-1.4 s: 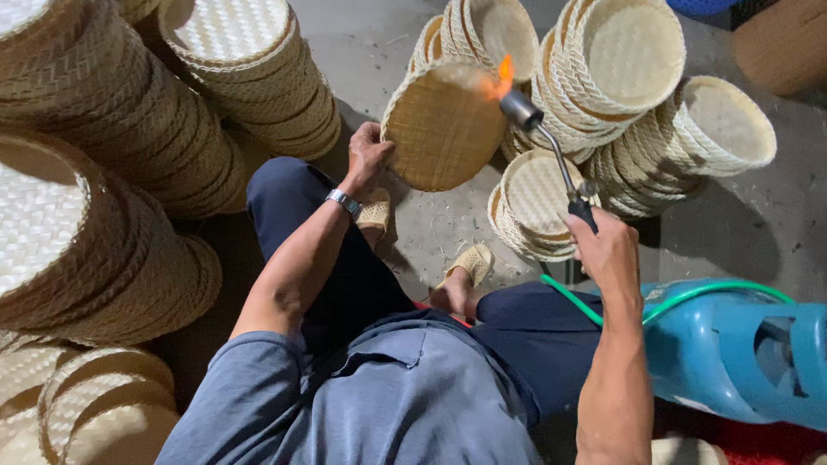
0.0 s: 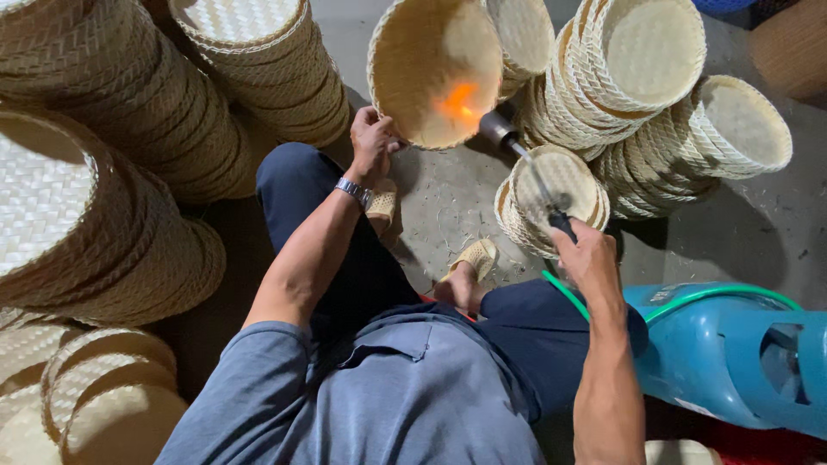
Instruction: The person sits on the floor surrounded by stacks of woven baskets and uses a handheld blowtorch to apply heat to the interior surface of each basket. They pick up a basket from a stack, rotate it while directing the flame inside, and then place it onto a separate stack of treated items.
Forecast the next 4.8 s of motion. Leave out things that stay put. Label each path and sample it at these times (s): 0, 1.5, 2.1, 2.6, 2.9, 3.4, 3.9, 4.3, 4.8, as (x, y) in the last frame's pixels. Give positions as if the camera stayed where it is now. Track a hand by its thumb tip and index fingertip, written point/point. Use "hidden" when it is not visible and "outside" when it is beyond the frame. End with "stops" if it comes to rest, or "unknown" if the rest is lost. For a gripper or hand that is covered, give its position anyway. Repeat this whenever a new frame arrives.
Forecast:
gas blowtorch: (531, 168) (535, 188) (502, 184) (544, 162) (499, 165) (486, 164) (475, 163) (477, 180) (510, 188)
round woven bamboo basket: (435, 70) (420, 118) (417, 151) (445, 130) (442, 114) (415, 98) (403, 121) (407, 110) (396, 88)
left hand: (390, 118)/(386, 110) (410, 145)/(403, 115) (414, 130)/(405, 128) (389, 110)/(396, 117) (390, 112)/(405, 115) (384, 99)/(400, 90) (380, 102)/(390, 90) (369, 94)/(379, 79) (342, 84)/(350, 66)
right hand: (549, 229)/(553, 232) (555, 248)/(562, 263) (527, 240)/(527, 249) (551, 228)/(547, 239) (522, 230)/(520, 240) (508, 232)/(507, 235) (501, 233)/(502, 239) (513, 244)/(516, 258) (533, 251)/(532, 267)

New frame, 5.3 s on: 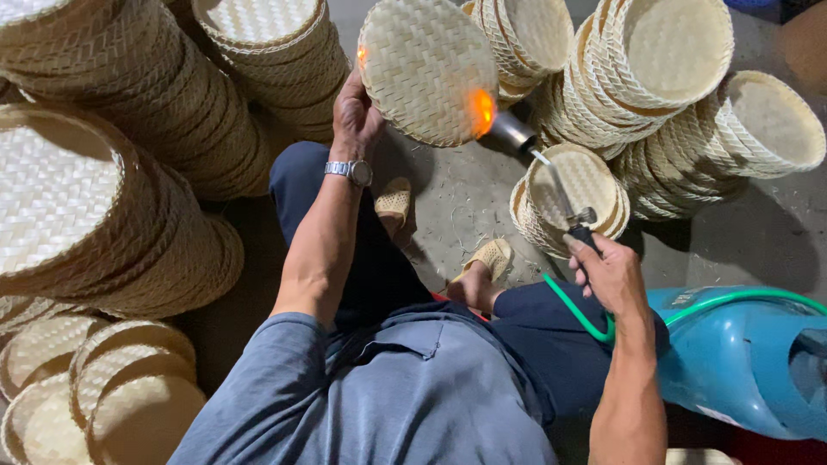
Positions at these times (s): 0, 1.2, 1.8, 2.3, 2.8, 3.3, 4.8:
gas blowtorch: (552, 173) (580, 154) (530, 173) (578, 161) (546, 179) (541, 175) (751, 217)
round woven bamboo basket: (426, 71) (452, 119) (444, 125) outside outside (254, 16) outside
left hand: (364, 66)/(378, 50) (401, 68)/(418, 68) (414, 79)/(423, 84) outside (277, 35)/(281, 39) (295, 77)/(299, 58) (524, 193)/(508, 178)
right hand: (574, 244)/(569, 258) (603, 228)/(595, 241) (568, 235)/(565, 246) (585, 235)/(582, 250) (563, 252)/(560, 254) (556, 245)/(553, 249) (665, 276)/(672, 261)

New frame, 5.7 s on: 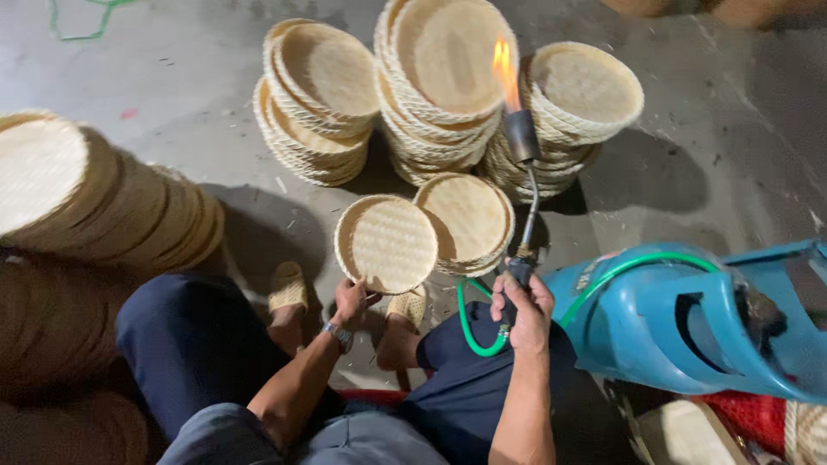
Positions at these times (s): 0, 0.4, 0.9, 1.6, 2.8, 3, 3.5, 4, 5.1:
gas blowtorch: (535, 200) (471, 195) (314, 261) (334, 238) (378, 208) (375, 201) (298, 200) (352, 231) (404, 181)
round woven bamboo basket: (385, 244) (270, 176) (180, 164) (197, 154) (249, 172) (261, 180) (282, 189) (260, 164) (365, 278)
left hand: (364, 272)/(367, 273) (254, 226)/(259, 226) (171, 214)/(177, 221) (180, 217)/(182, 216) (207, 220)/(207, 218) (215, 223)/(213, 218) (233, 221)/(228, 220) (227, 219)/(234, 223) (286, 255)/(291, 224)
right hand: (509, 279)/(508, 261) (465, 278)/(461, 277) (354, 323)/(365, 322) (369, 294)/(382, 293) (409, 263)/(421, 268) (407, 259)/(417, 265) (345, 259)/(364, 261) (392, 298)/(396, 295) (419, 270)/(432, 261)

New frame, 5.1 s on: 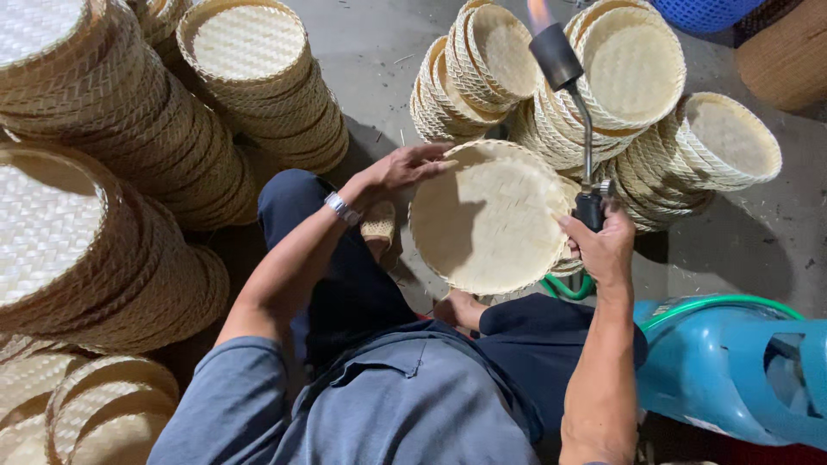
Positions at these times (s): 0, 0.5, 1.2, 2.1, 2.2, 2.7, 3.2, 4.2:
gas blowtorch: (588, 132) (502, 182) (473, 200) (521, 176) (526, 176) (517, 193) (553, 142) (561, 160)
round woven bamboo basket: (490, 217) (460, 143) (398, 90) (420, 95) (423, 97) (425, 95) (441, 111) (431, 188)
left hand: (439, 168)/(447, 147) (408, 144)/(407, 147) (363, 126)/(360, 120) (372, 127)/(373, 125) (373, 123)/(374, 118) (370, 112)/(370, 110) (383, 118)/(385, 113) (420, 183)/(420, 163)
right hand: (563, 216)/(578, 213) (526, 244)/(532, 242) (504, 252)/(515, 245) (536, 227)/(548, 232) (542, 225)/(551, 232) (545, 238)/(547, 251) (566, 204)/(564, 215) (567, 228)/(563, 242)

